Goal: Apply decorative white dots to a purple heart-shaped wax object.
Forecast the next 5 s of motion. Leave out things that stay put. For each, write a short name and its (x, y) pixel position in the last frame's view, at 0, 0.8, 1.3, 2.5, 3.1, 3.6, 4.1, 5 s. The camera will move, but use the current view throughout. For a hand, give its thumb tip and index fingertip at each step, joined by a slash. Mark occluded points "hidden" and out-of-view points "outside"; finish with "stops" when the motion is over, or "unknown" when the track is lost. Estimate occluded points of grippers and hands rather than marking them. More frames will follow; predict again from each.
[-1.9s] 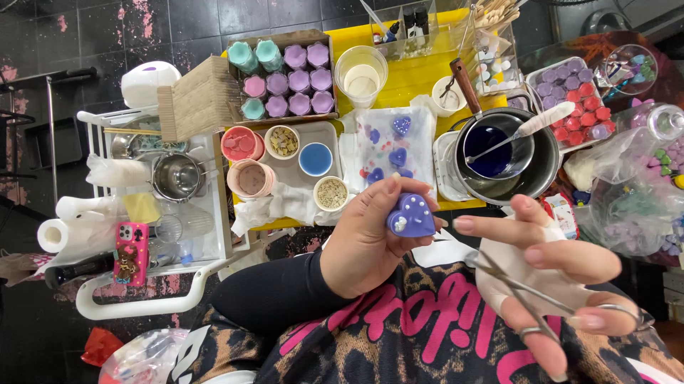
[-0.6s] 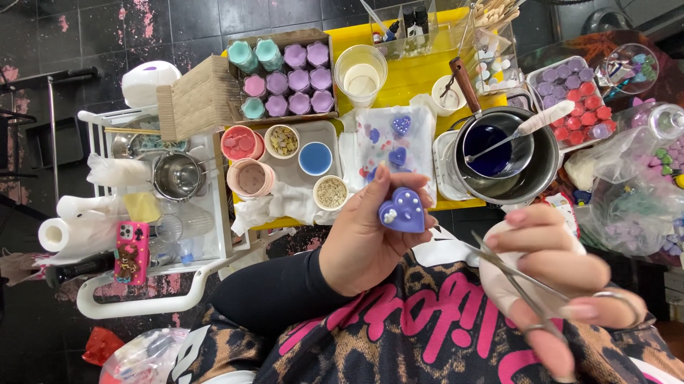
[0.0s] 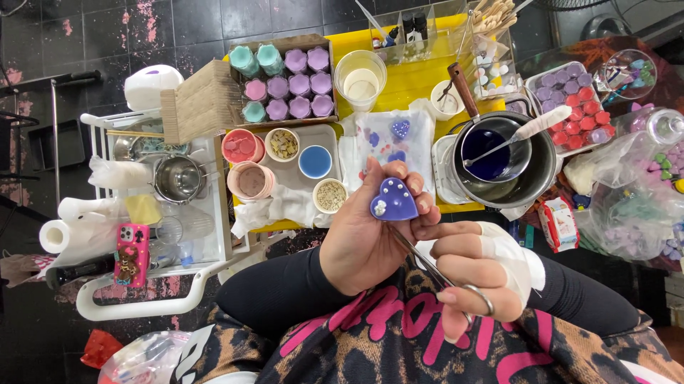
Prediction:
purple wax heart with white dots: (393, 201) (396, 199) (397, 198) (401, 204) (411, 213) stops
metal scissor-style forceps: (430, 270) (424, 258) (424, 258) (503, 277) (492, 264) (481, 266) stops
left hand: (367, 158)/(399, 178) (359, 159)/(400, 173) (360, 159)/(401, 173) (356, 170)/(407, 174) (379, 181)/(414, 193) stops
right hand: (446, 337)/(446, 287) (440, 327)/(440, 274) (436, 328)/(436, 274) (548, 351)/(547, 295) (533, 330)/(521, 277) (521, 342)/(511, 285) (517, 339)/(509, 286) (519, 345)/(508, 290)

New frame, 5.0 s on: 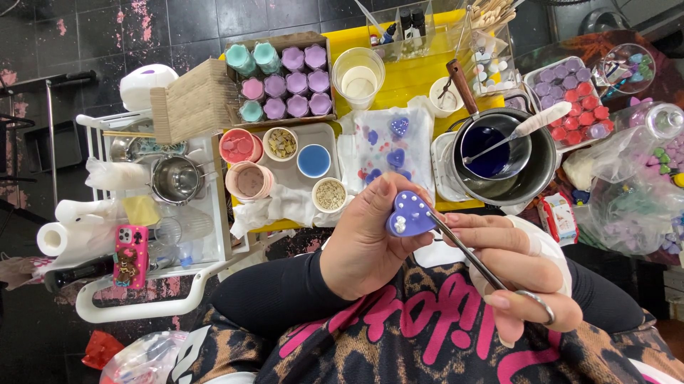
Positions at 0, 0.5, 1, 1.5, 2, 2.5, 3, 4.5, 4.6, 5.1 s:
purple wax heart with white dots: (410, 215) (409, 215) (408, 215) (413, 216) (414, 217) (414, 217) (415, 218) (236, 240) (240, 236) (258, 226)
metal scissor-style forceps: (481, 268) (480, 267) (478, 268) (505, 290) (496, 277) (490, 272) (492, 272) hidden hidden hidden
left hand: (377, 179)/(413, 193) (377, 179)/(413, 192) (377, 179)/(413, 192) (384, 180)/(414, 194) (389, 181)/(417, 194) (390, 182)/(418, 195) (391, 181)/(418, 194) (213, 219)/(239, 213) (218, 215)/(245, 211) (235, 209)/(263, 211)
right hand: (519, 345)/(507, 289) (513, 346)/(502, 290) (508, 349)/(503, 292) (552, 366)/(563, 310) (532, 347)/(560, 294) (529, 343)/(555, 288) (538, 354)/(565, 293) (329, 211)/(323, 189) (326, 199)/(322, 182) (316, 207)/(305, 201)

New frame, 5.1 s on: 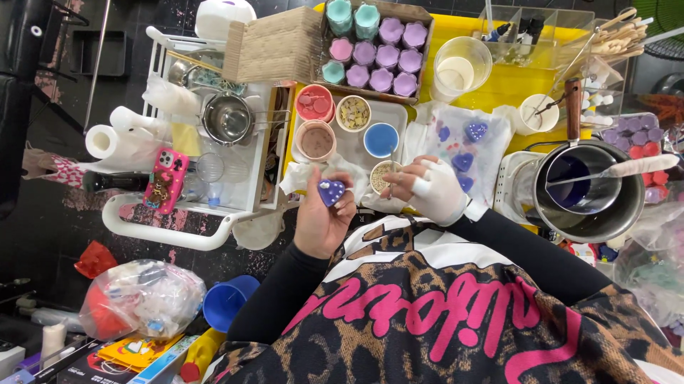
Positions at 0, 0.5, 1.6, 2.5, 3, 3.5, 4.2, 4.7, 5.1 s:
purple wax heart with white dots: (331, 192) (358, 200) (320, 198) (328, 196) (345, 179) (465, 167) (494, 177) (496, 186) (501, 177)
metal scissor-style forceps: hidden (370, 188) (333, 188) (342, 186) (357, 175) (472, 160) (517, 177) (522, 194) (649, 210)
left hand: (312, 168)/(341, 179) (348, 171)/(378, 187) (298, 180)/(329, 172) (308, 178)/(339, 170) (323, 165)/(356, 158) (442, 145)/(486, 138) (474, 150)/(528, 149) (472, 155)/(527, 166) (476, 151)/(532, 150)
right hand: (393, 190)/(388, 180) (390, 213)/(378, 204) (380, 196)/(376, 188) (383, 192)/(374, 178) (396, 182)/(394, 173) (457, 201)/(459, 205) (487, 216)/(497, 217) (518, 216)/(532, 208) (650, 253)/(668, 233)

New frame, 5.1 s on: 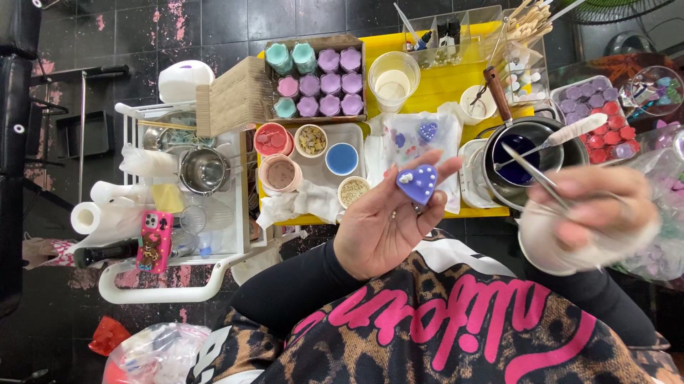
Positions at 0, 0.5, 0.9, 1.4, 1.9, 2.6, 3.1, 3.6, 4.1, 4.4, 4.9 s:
purple wax heart with white dots: (417, 183) (429, 165) (424, 168) (429, 174) (429, 176) (427, 183) (425, 219) stops
metal scissor-style forceps: (550, 190) (466, 253) (458, 251) (465, 248) (461, 248) (511, 280) (501, 274) (476, 274) (472, 274) stops
left hand: (389, 164)/(439, 153) (402, 148)/(445, 123) (398, 150)/(442, 124) (398, 153)/(446, 133) (398, 155)/(446, 134) (401, 164)/(445, 139) (405, 187)/(443, 197) (396, 181)/(427, 199) stops
right hand: (559, 231)/(571, 209) (508, 334)/(512, 277) (485, 322)/(498, 276) (496, 316)/(502, 266) (487, 318)/(494, 267) (540, 346)/(537, 296) (533, 344)/(535, 294) (489, 341)/(502, 309) (488, 336)/(497, 312) (486, 334)/(494, 309) (482, 331)/(492, 310)

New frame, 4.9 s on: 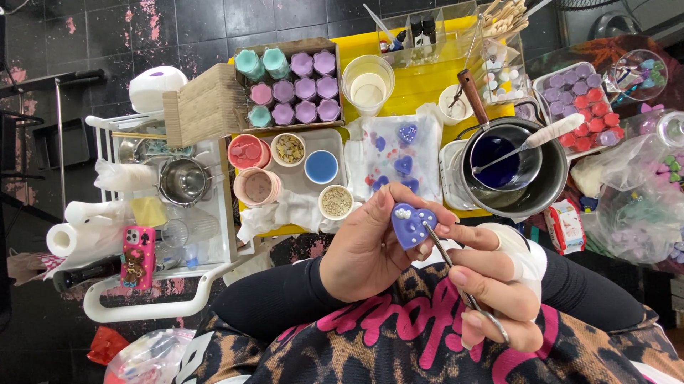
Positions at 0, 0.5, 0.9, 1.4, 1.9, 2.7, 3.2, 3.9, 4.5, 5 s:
metal scissor-style forceps: (456, 275) (457, 275) (457, 275) (456, 276) (457, 276) (456, 274) (513, 275) (490, 276) (505, 273) (494, 276)
left hand: (377, 188)/(412, 204) (377, 188)/(412, 204) (378, 188)/(418, 205) (377, 188)/(415, 205) (377, 187)/(415, 204) (375, 185)/(412, 201) (388, 187)/(425, 200) (391, 183)/(431, 197) stops
right hand: (473, 334)/(480, 312) (474, 336)/(482, 312) (474, 335)/(481, 314) (473, 334)/(480, 313) (473, 334)/(480, 312) (468, 334)/(483, 312) (542, 350)/(582, 296) (532, 345)/(564, 293) (529, 338)/(563, 274) (530, 350)/(565, 297)

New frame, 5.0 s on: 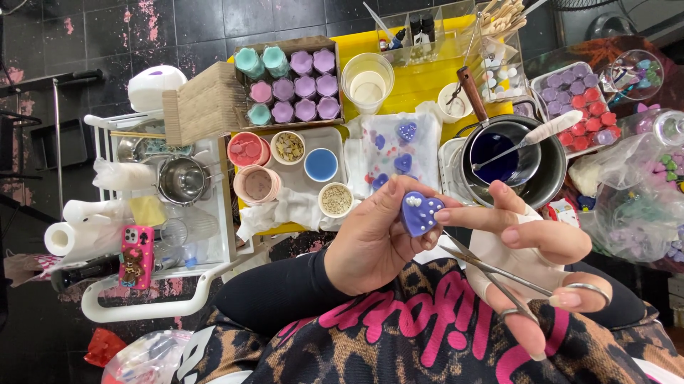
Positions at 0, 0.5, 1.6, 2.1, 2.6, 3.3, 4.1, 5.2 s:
purple wax heart with white dots: (421, 213) (421, 212) (415, 193) (404, 173) (408, 175) (405, 178) (418, 193) (419, 220)
metal scissor-style forceps: (495, 274) (534, 288) (519, 275) (431, 257) (430, 254) (429, 253) (520, 271) (497, 290)
left hand: (391, 179)/(428, 195) (389, 176)/(429, 194) (376, 165)/(419, 171) (370, 153)/(403, 151) (372, 153)/(404, 159) (370, 154)/(402, 154) (384, 188)/(419, 146) (391, 236)/(409, 201)
right hand: (531, 348)/(567, 295) (570, 364)/(614, 295) (564, 368)/(589, 291) (440, 327)/(458, 281) (440, 326)/(453, 275) (437, 324)/(452, 274) (546, 338)/(563, 292) (527, 365)/(521, 314)

